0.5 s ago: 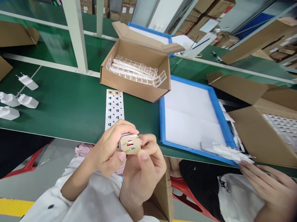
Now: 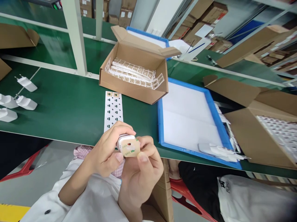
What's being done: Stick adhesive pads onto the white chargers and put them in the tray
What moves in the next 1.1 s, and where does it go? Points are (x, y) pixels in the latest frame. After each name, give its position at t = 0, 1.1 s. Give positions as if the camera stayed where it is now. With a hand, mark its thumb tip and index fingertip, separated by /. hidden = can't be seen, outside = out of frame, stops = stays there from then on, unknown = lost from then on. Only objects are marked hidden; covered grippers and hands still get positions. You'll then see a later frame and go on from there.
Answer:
tan adhesive pad: (130, 147) (128, 140)
right hand: (139, 148)/(134, 161) (136, 141)/(132, 152)

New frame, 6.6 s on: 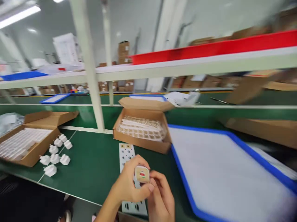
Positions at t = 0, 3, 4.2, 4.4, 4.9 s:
white charger: (142, 173) outside outside stops
white adhesive backing sheet: (129, 173) (129, 173) (137, 204) (135, 204) (143, 209)
left hand: (157, 191)/(149, 173) (100, 173)/(102, 174) (130, 162)/(129, 158) (131, 163)/(130, 157) (133, 160)/(131, 157)

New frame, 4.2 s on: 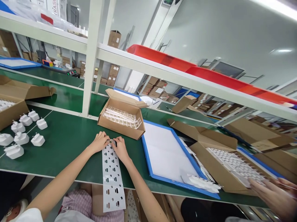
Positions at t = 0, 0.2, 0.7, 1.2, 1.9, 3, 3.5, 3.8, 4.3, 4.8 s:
white adhesive backing sheet: (112, 173) (110, 172) (117, 174) (116, 176) (119, 165) (115, 153) stops
white charger: (14, 151) (14, 151) (14, 151) (14, 151) (14, 151) (14, 150) (19, 146) (32, 155) (114, 185) (123, 185)
left hand: (109, 143)/(108, 139) (110, 143)/(110, 139) (112, 141)/(110, 139) (111, 143)/(110, 143) (112, 141)/(109, 139) (18, 150)/(10, 150) (35, 144)/(29, 142) (43, 155)/(37, 150) (123, 191)/(120, 180) (121, 187)/(127, 185)
right hand: (110, 141)/(111, 138) (110, 141)/(112, 138) (109, 142)/(111, 141) (106, 146)/(108, 146) unknown

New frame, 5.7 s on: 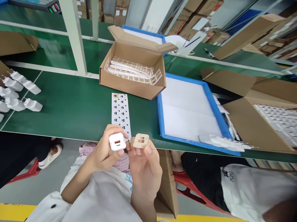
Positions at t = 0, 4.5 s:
tan adhesive pad: (141, 141) (157, 168)
white charger: (117, 142) (132, 156)
left hand: (124, 153)/(123, 131) (139, 157)/(138, 142)
right hand: (146, 143)/(141, 155) (170, 180)/(154, 171)

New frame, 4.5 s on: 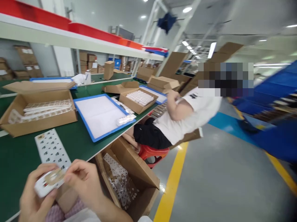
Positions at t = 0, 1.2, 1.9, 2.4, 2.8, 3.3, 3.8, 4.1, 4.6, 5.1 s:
tan adhesive pad: (55, 177) (53, 185) (52, 186) (51, 187) (51, 187) (53, 187) (47, 188) (48, 187) (50, 185) (53, 182)
white charger: (45, 184) (32, 191) (30, 192) (28, 193) (29, 193) (32, 192) (38, 189) (39, 188) (41, 186) (44, 183)
left hand: (57, 179)/(54, 167) (42, 202)/(55, 174) (40, 203)/(54, 176) (36, 205)/(52, 177) (36, 203)/(53, 177) (40, 197)/(54, 176) (39, 199)/(55, 176) (33, 202)/(55, 176) (24, 206)/(57, 173) (25, 206)/(60, 173)
right hand: (55, 178)/(66, 179) (54, 185)/(65, 195) (52, 186)/(64, 196) (51, 187)/(64, 197) (51, 189)/(63, 196) (53, 188)/(64, 195) (51, 189)/(61, 179) (54, 185)/(54, 181) (52, 179)/(58, 179) (41, 184)/(62, 175)

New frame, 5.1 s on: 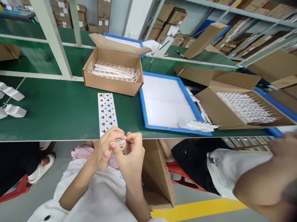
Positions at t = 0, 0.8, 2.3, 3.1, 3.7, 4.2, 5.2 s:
white adhesive backing sheet: (108, 114) (108, 114) (108, 114) (108, 114) (117, 130) (107, 136) (159, 157)
white charger: (120, 144) (117, 145) (121, 144) (185, 122) (180, 123) stops
tan adhesive pad: (101, 96) (101, 96) (101, 96) (101, 96) (101, 96) (108, 121) hidden
left hand: (106, 153)/(127, 141) (105, 138)/(124, 142) (126, 135)/(128, 143) unknown
right hand: (109, 139)/(124, 142) (133, 139)/(123, 149) (126, 134)/(115, 130) (183, 119)/(191, 121) (112, 109)/(111, 101) (110, 123)/(106, 117) (157, 168)/(150, 170)

